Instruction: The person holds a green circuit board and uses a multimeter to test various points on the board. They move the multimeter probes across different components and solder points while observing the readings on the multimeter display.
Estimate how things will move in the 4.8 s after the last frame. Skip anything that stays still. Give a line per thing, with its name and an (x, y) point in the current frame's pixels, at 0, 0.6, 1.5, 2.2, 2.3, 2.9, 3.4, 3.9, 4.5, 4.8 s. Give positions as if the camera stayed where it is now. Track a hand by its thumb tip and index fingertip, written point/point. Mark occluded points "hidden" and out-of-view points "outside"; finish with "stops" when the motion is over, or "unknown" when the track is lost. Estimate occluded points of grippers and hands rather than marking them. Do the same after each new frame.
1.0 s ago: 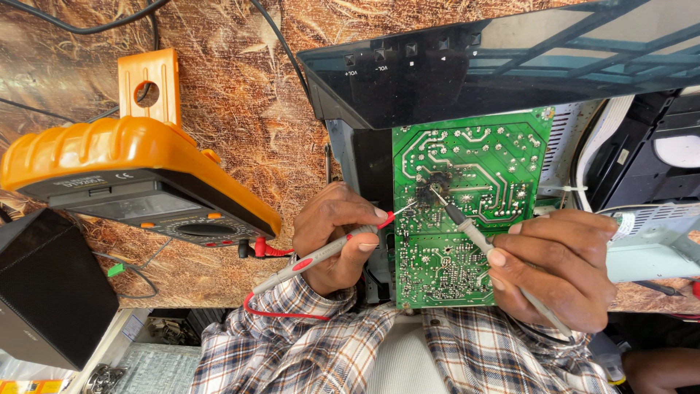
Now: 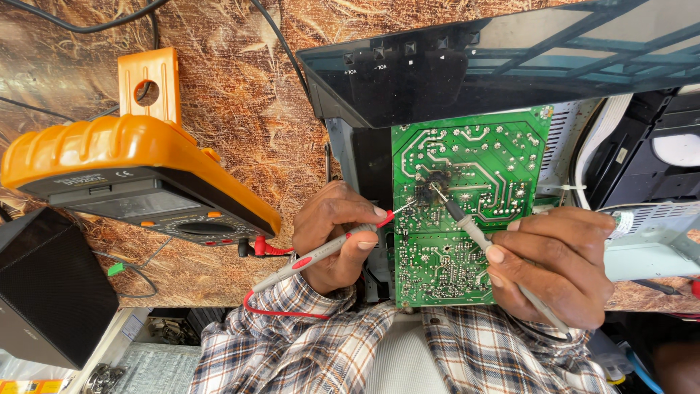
right hand: (496, 267)/(496, 252) (496, 267)/(496, 252) (497, 266)/(498, 255) (492, 261)/(500, 248) (495, 260)/(498, 247) (507, 262)/(508, 246) (492, 261)/(501, 249) (487, 261)/(498, 248) (488, 255)/(498, 246) (503, 260)/(505, 245)

